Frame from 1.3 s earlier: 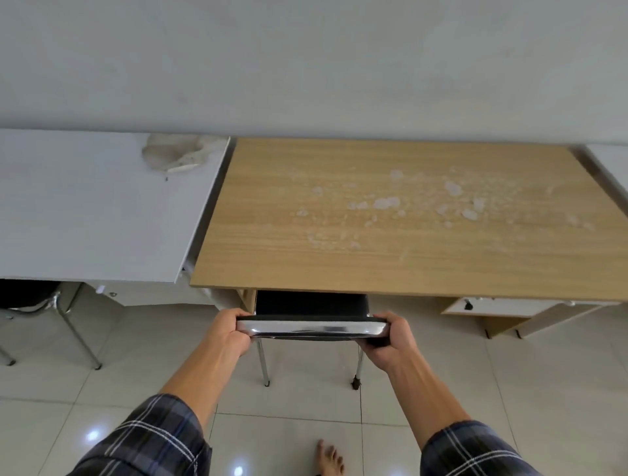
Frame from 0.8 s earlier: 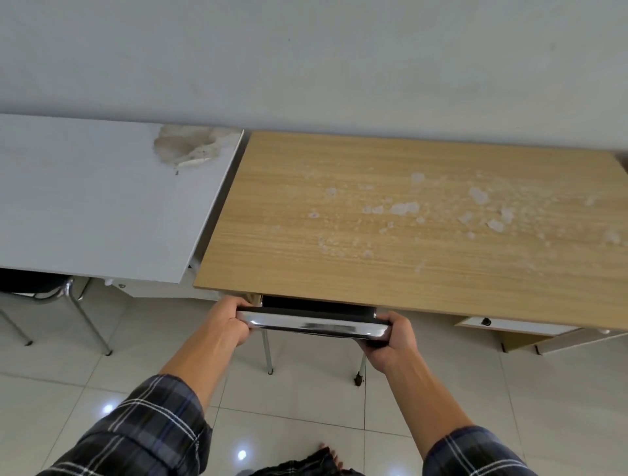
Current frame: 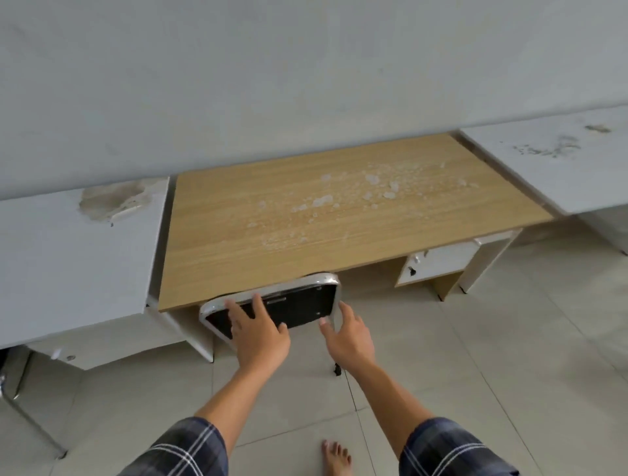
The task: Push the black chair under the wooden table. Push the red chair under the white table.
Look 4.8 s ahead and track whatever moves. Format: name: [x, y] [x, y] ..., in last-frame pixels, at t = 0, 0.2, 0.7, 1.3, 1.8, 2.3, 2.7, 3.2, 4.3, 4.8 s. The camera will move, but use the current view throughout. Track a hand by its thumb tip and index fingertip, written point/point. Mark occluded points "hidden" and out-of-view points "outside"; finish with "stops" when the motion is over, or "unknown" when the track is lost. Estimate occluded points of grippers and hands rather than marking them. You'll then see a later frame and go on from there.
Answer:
left hand: [280, 322]/[252, 294] [339, 350]/[316, 316] outside/[608, 351] outside outside outside outside outside outside outside
right hand: [321, 317]/[340, 301] [349, 364]/[378, 337] outside outside outside outside outside outside outside outside

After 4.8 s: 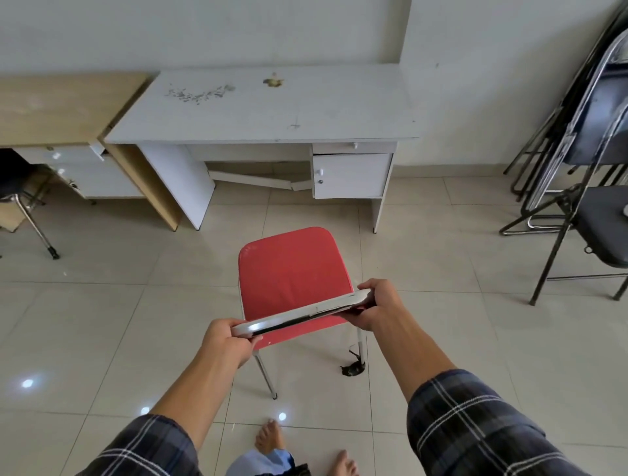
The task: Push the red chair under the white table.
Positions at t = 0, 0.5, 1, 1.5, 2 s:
red chair with chrome frame: [299, 294] [263, 258] [226, 220] [224, 191] [206, 183]
left hand: [248, 326]/[246, 324] [188, 259]/[186, 255] [145, 196]/[142, 192] [150, 145]/[149, 143] [141, 119]/[138, 117]
right hand: [354, 295]/[349, 293] [278, 237]/[279, 239] [219, 178]/[226, 186] [213, 136]/[218, 141] [195, 122]/[198, 124]

